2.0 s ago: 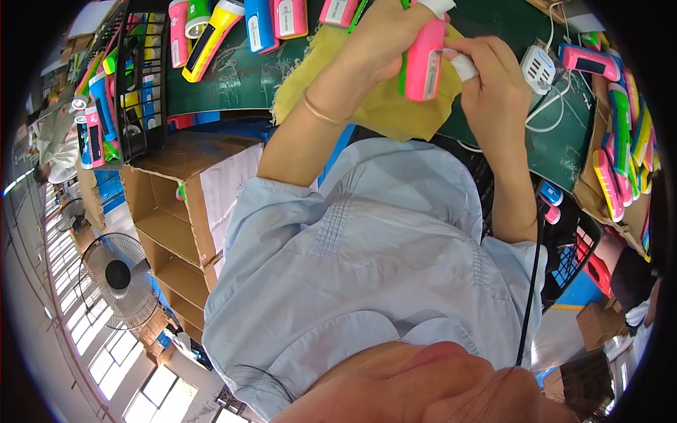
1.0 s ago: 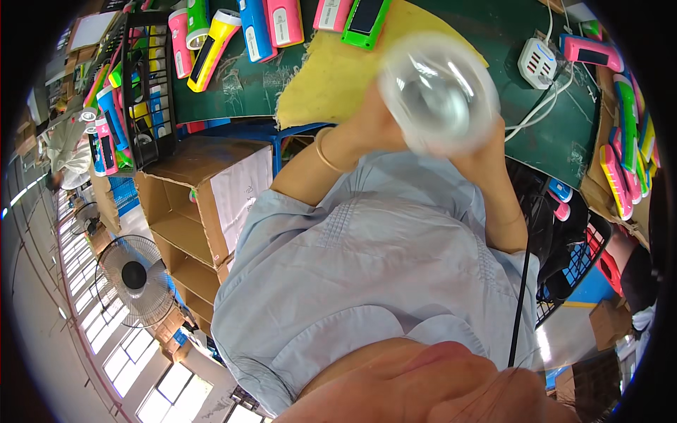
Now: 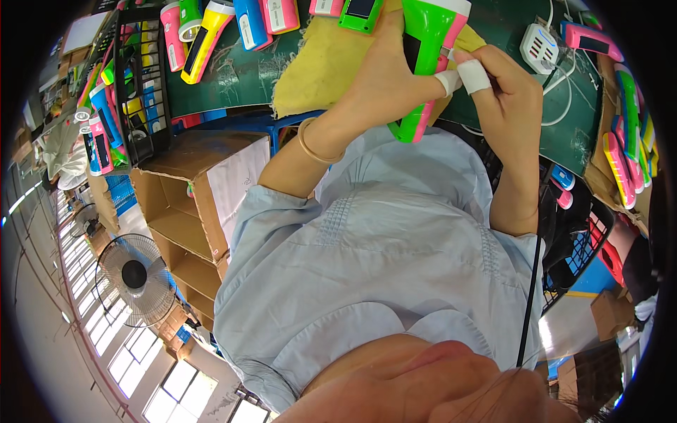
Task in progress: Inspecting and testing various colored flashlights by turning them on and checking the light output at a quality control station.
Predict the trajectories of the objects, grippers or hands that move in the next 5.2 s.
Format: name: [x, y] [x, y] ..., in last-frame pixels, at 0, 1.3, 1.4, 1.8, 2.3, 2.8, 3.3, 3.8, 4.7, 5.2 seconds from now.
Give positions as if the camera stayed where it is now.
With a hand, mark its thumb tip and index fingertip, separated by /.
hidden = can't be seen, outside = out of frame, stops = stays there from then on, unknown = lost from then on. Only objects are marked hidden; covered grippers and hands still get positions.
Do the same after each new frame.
green flashlight with blue back: hidden hidden hidden outside [434, 89] [427, 49] [377, 11] [423, 41] [450, 139] [430, 70]
white USB charging cable: [453, 55] [491, 28] [484, 37] outside [470, 62] [502, 68] [514, 45] [447, 37] [527, 105] [499, 81]
left hand: [447, 77]/[417, 15] outside outside outside [449, 132]/[451, 61] [441, 11]/[451, 23] outside outside [453, 140]/[475, 103] [454, 101]/[432, 31]
right hand: [461, 67]/[461, 63] [493, 58]/[472, 37] [488, 65]/[467, 46] outside [432, 112]/[445, 66] [483, 84]/[477, 67] [519, 49]/[500, 32] [465, 40]/[458, 23] [438, 98]/[443, 53] [499, 93]/[491, 97]

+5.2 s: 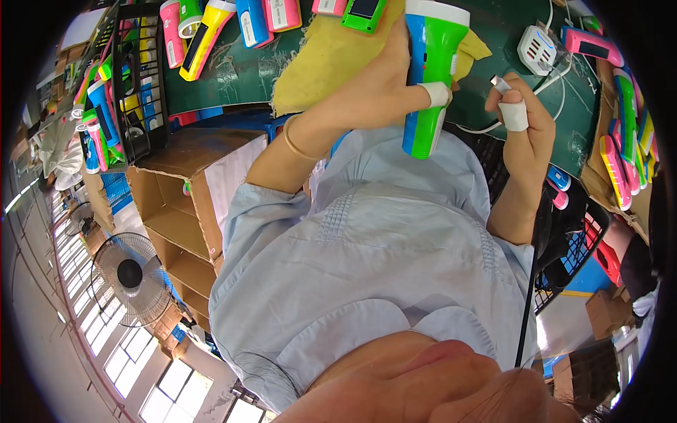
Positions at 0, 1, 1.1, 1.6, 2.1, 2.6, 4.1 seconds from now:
green flashlight with blue back: [432, 72] [422, 53] [432, 57] [417, 44] [427, 28] hidden hidden
white USB charging cable: [499, 85] [499, 40] [529, 101] [518, 91] [482, 38] [519, 122] [506, 74]
left hand: [455, 103]/[435, 33] [416, 10]/outside [429, 2]/outside outside [403, 3]/outside outside outside/[466, 6]
right hand: [499, 96]/[492, 99] [482, 71]/[474, 36] [448, 76]/[441, 52] [416, 56]/[409, 42] [419, 66]/[459, 50] unknown

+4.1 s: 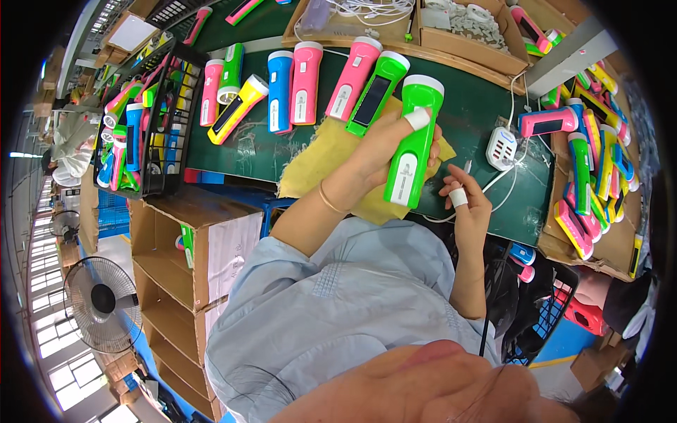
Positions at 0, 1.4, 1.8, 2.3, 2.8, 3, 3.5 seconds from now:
green flashlight with pink back: [414, 143] [399, 143] [415, 155] [428, 184] [417, 165] [416, 162] [420, 157]
white USB charging cable: [467, 169] [478, 187] [482, 188] [486, 186] [442, 167] [435, 161] [436, 157]
left hand: [425, 110]/[437, 117] [377, 78]/[415, 75] [420, 191]/[438, 156] [429, 211]/[425, 150] [435, 173]/[427, 126] [430, 172]/[420, 139] [431, 162]/[416, 126]
right hand: [453, 185]/[450, 169] [407, 213]/[403, 186] [398, 208]/[420, 164] [451, 187]/[449, 185] [447, 175]/[437, 172] [443, 166]/[445, 174] [437, 162]/[439, 157]

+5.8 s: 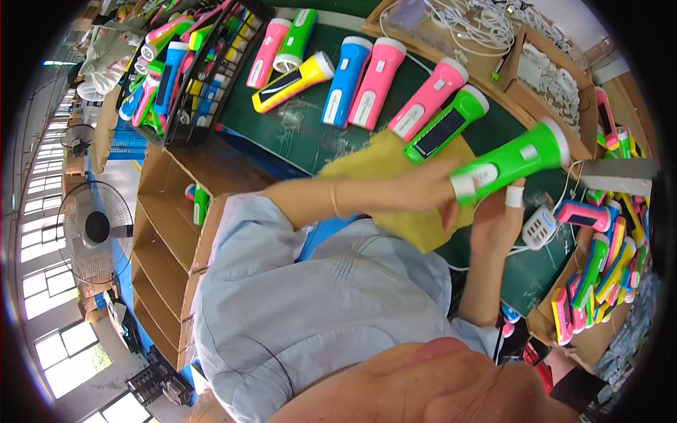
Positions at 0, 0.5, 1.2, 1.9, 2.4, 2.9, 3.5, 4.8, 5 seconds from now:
green flashlight with white rim: [510, 162] [365, 241] hidden hidden hidden hidden hidden hidden hidden
pink flashlight with green back: hidden hidden hidden hidden hidden [507, 183] [484, 210] [457, 222] [461, 226]
white USB charging cable: [513, 252] [504, 232] [505, 196] [496, 200] [491, 206] [511, 252] [499, 232] [422, 287] [454, 275]
left hand: [470, 179]/[468, 185] [440, 305]/[455, 285] [388, 256]/[394, 244] [412, 22]/[413, 15] outside [520, 178]/[518, 149] [497, 169]/[502, 172] [457, 145]/[482, 161] [464, 216]/[486, 193]
right hand: [522, 181]/[511, 163] [493, 246]/[491, 230] [495, 205]/[489, 195] [480, 210]/[475, 202] [472, 215]/[471, 209] [471, 201]/[468, 181] [500, 238]/[501, 220] [431, 272]/[429, 264] [428, 260]/[452, 231]

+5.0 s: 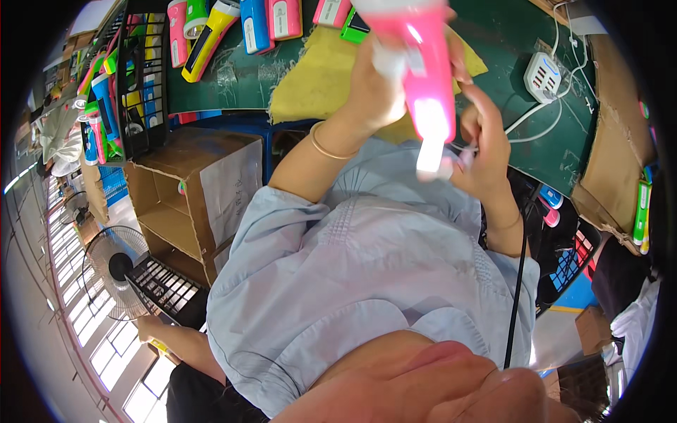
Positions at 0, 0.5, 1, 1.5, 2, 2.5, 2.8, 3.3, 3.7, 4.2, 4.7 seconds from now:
pink flashlight with green back: [421, 66] [455, 133] [438, 75] [447, 59] outside outside [432, 13] [631, 192] stops
green flashlight with pink back: hidden hidden hidden hidden hidden hidden hidden hidden hidden outside [443, 70]
white USB charging cable: [467, 157] [537, 124] [473, 90] [467, 78] [536, 74] [525, 27] [468, 28] [528, 127] [483, 6] [468, 33] [521, 117]
left hand: [431, 64]/[454, 34] [454, 145]/[465, 85] [474, 101]/[434, 19] [465, 83]/[436, 20] unknown
right hand: [428, 147]/[441, 103] [477, 115]/[471, 111] [484, 104]/[474, 102] [468, 80]/[479, 92] [546, 94]/[535, 47] [438, 48]/[466, 22] [431, 68]/[455, 35] [591, 113]/[591, 94] [494, 21]/[467, 4] [461, 55]/[448, 39] [447, 96]/[435, 64]

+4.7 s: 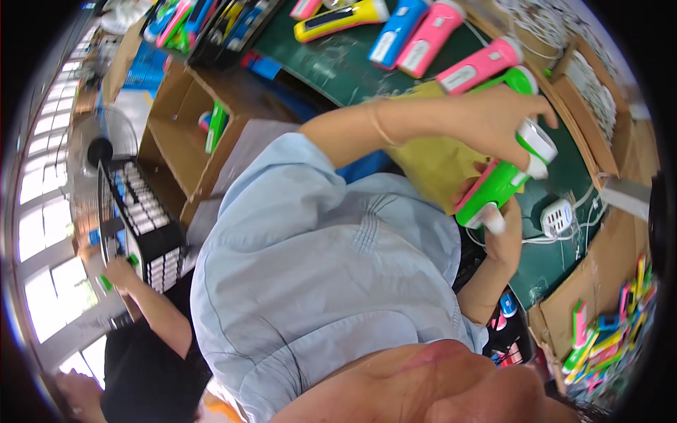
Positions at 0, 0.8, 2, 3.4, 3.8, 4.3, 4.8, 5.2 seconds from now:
green flashlight with pink back: [502, 180] [503, 171] [503, 165] [494, 207] [506, 190] [505, 175] [510, 174] [503, 148]
white USB charging cable: [531, 239] [509, 201] [522, 176] [514, 233] [522, 220] [518, 191] [512, 200] [595, 267]
left hand: [531, 170]/[546, 123] [532, 157]/[530, 163] [540, 134]/[541, 135] [479, 227]/[511, 184] [514, 206]/[526, 159] [503, 205]/[514, 152] [506, 208]/[517, 157] [517, 185]/[519, 144]
right hand: [496, 200]/[494, 168] [494, 213]/[498, 205] [529, 184]/[532, 175] [509, 225]/[502, 227] [522, 226]/[515, 227] [514, 192]/[519, 202] [512, 205]/[515, 205] [569, 277]/[573, 259]

